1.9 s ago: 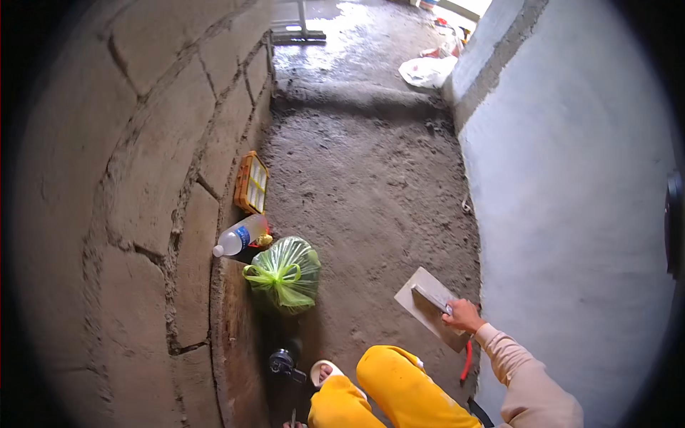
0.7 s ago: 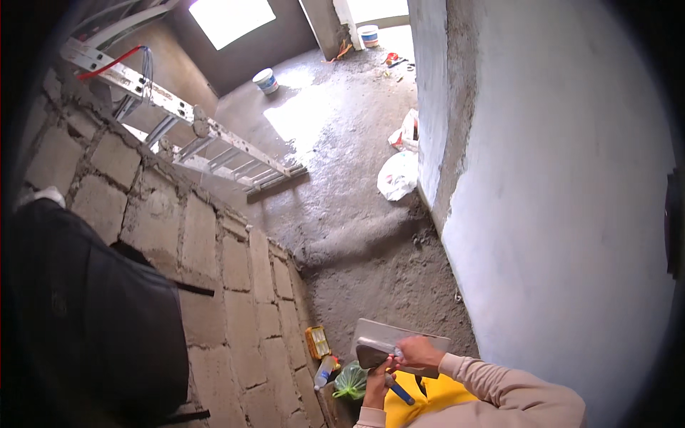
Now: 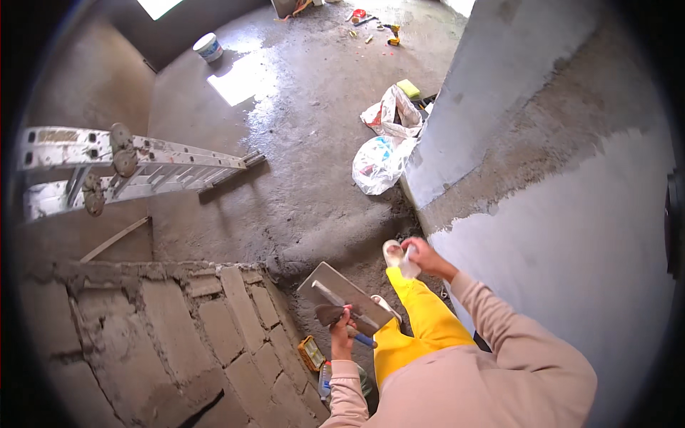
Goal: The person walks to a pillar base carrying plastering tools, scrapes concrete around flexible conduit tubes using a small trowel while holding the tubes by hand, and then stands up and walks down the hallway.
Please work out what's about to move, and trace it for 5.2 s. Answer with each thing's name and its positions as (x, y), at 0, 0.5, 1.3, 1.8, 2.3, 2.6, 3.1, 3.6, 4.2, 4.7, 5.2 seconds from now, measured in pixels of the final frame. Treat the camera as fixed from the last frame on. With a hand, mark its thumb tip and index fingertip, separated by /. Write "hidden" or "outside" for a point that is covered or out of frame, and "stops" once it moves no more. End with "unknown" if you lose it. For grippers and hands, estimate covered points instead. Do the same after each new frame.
rectangular plastering float: (347, 299) (322, 304) (339, 240) (338, 171) (295, 105) (292, 59) (278, 48) (273, 52) (259, 52) (256, 52) (253, 53)
small blue-handled trowel: (342, 323) (323, 328) (343, 245) (333, 183) (305, 113) (293, 64) (316, 34) (338, 65) (293, 60) (291, 62) (300, 72)
left hand: (347, 311)/(350, 309) (323, 309)/(326, 310) (340, 253)/(337, 252) (336, 177)/(336, 179) (301, 102)/(301, 104) (294, 57)/(294, 59) (276, 46)/(279, 51) (265, 50)/(264, 51) (252, 51)/(251, 52) (248, 52)/(248, 52) (246, 52)/(247, 52)
right hand: (407, 256)/(402, 247) (391, 182)/(393, 171) (389, 261)/(389, 258) (347, 181)/(348, 178) (314, 124)/(318, 118) (303, 71)/(306, 70) (315, 36)/(316, 39) (331, 68)/(335, 69) (290, 63)/(296, 62) (286, 66)/(290, 66) (292, 75)/(299, 74)

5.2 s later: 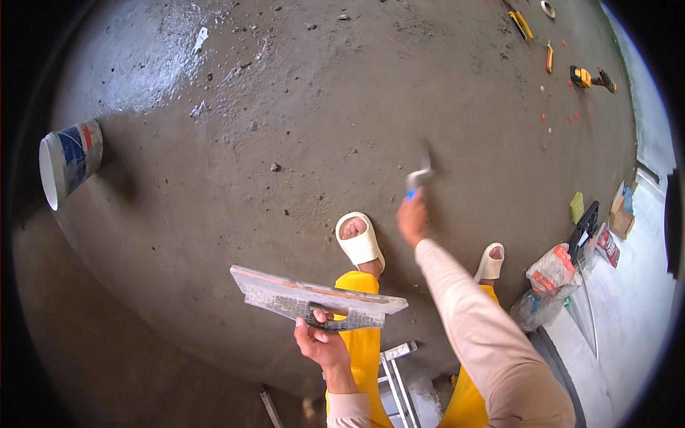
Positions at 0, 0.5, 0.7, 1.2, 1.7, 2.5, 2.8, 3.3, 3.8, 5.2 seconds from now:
rectangular plastering float: (317, 299) (330, 297) (392, 302) (563, 294) (618, 319) hidden (636, 355) (566, 378) (593, 316) (553, 189)
small blue-handled trowel: (420, 174) (366, 210) (466, 217) (566, 281) (624, 294) hidden (646, 328) (571, 364) (596, 301) (486, 112)
left hand: (296, 321)/(319, 341) (305, 311)/(323, 317) (355, 303)/(369, 310) (533, 291)/(525, 293) (623, 302)/(613, 295) unknown
right hand: (408, 198)/(422, 188) (399, 232)/(400, 218) (450, 251)/(460, 243) (550, 318)/(551, 313) (610, 319)/(608, 316) (646, 337)/(646, 330) (627, 346)/(627, 343) (563, 368)/(566, 368) (588, 316)/(591, 313) (492, 140)/(494, 140)

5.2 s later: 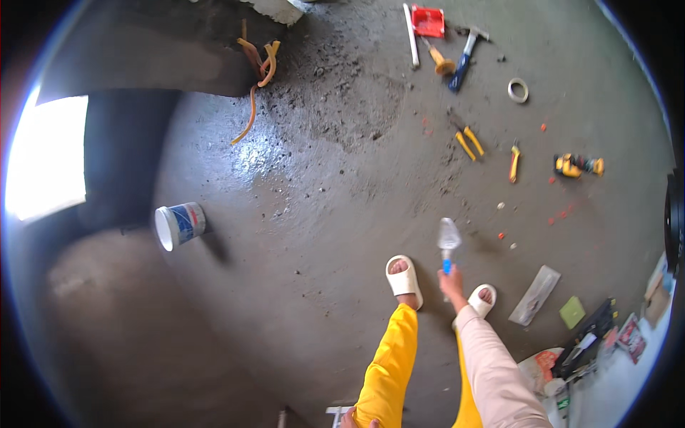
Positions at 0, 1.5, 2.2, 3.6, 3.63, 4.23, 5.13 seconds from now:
small blue-handled trowel: (447, 246) (402, 82) (367, 86) (306, 213) (307, 223) (345, 308) (293, 171)
left hand: (377, 422)/(355, 408) (290, 210)/(269, 207) (279, 209)/(268, 230) (314, 232)/(308, 253) (311, 234)/(307, 255) (297, 258)/(303, 272) (297, 272)/(303, 285)
right hand: (445, 270)/(452, 269) (406, 85)/(412, 84) (373, 88)/(373, 83) (312, 203)/(308, 201) (313, 215)/(309, 212) (345, 303)/(349, 299) (299, 179)/(302, 178)

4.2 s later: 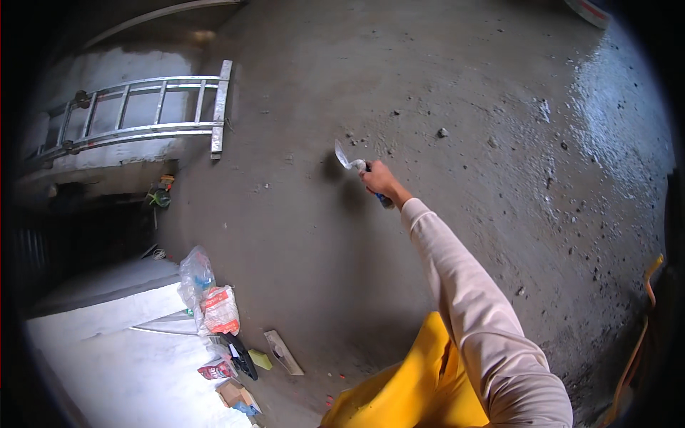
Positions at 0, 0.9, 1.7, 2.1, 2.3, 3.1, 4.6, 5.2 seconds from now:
small blue-handled trowel: (354, 165) (583, 245) (590, 271) (570, 268) (561, 254) (540, 305) (540, 416) (566, 374)
right hand: (361, 172)/(366, 176) (569, 247)/(567, 246) (587, 276)/(584, 276) (565, 276)/(561, 278) (559, 262)/(557, 263) (533, 318)/(532, 314) (530, 424)/(535, 422) (564, 380)/(562, 376)

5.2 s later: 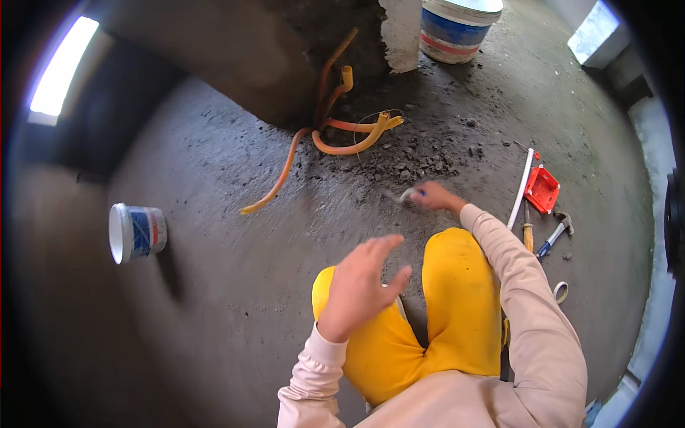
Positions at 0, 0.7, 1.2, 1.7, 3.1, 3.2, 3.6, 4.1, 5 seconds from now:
small blue-handled trowel: (405, 196) (446, 197) (445, 149) (324, 170) (375, 189) (366, 233) (356, 187) (329, 161) (346, 127)
bunch of orange flexible conduit tubes: (345, 135) (342, 142) (330, 94) (282, 98) (272, 114) (276, 114) (269, 115) (264, 118) (302, 123)
left hand: (396, 270)/(393, 243) (344, 158)/(319, 119) (339, 102)/(321, 81) (291, 101)/(284, 99) (283, 119)/(279, 113) (284, 119)/(280, 113) (282, 121)/(278, 115) (278, 125)/(273, 118) (291, 141)/(296, 112)
right hand: (409, 197)/(411, 196) (461, 192)/(460, 187) (452, 157)/(454, 153) (333, 174)/(333, 175) (393, 196)/(389, 189) (385, 219)/(381, 218) (359, 194)/(357, 184) (337, 164)/(339, 161) (356, 128)/(355, 130)

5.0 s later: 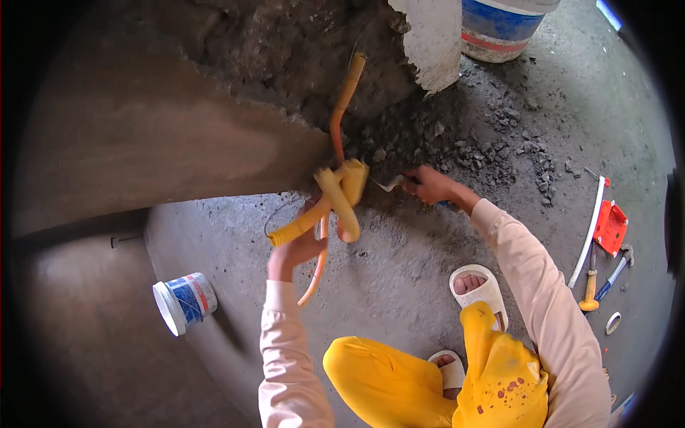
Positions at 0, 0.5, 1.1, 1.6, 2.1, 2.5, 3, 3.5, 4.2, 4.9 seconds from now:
small blue-handled trowel: (391, 184) (398, 186) (392, 186) (413, 163) (430, 149) (382, 173) (415, 168) (500, 157) (431, 140) (429, 127)
bunch of orange flexible conduit tubes: (334, 198) (360, 217) (364, 255) (370, 255) (363, 257) (364, 256) (364, 257) (369, 255) (367, 255) (373, 250)
left hand: (326, 232)/(321, 194) (364, 129)/(335, 101) (387, 277)/(383, 268) (393, 280)/(390, 272) (386, 282)/(383, 274) (392, 279)/(388, 270) (395, 278)/(390, 269) (395, 278)/(389, 269) (396, 277)/(391, 267) (403, 274)/(397, 264)
right hand: (404, 186)/(403, 183) (415, 194)/(410, 179) (406, 190)/(401, 183) (416, 174)/(418, 161) (434, 160)/(437, 150) (399, 173)/(397, 160) (430, 177)/(436, 165) (498, 171)/(504, 158) (437, 145)/(441, 136) (427, 133)/(429, 139)

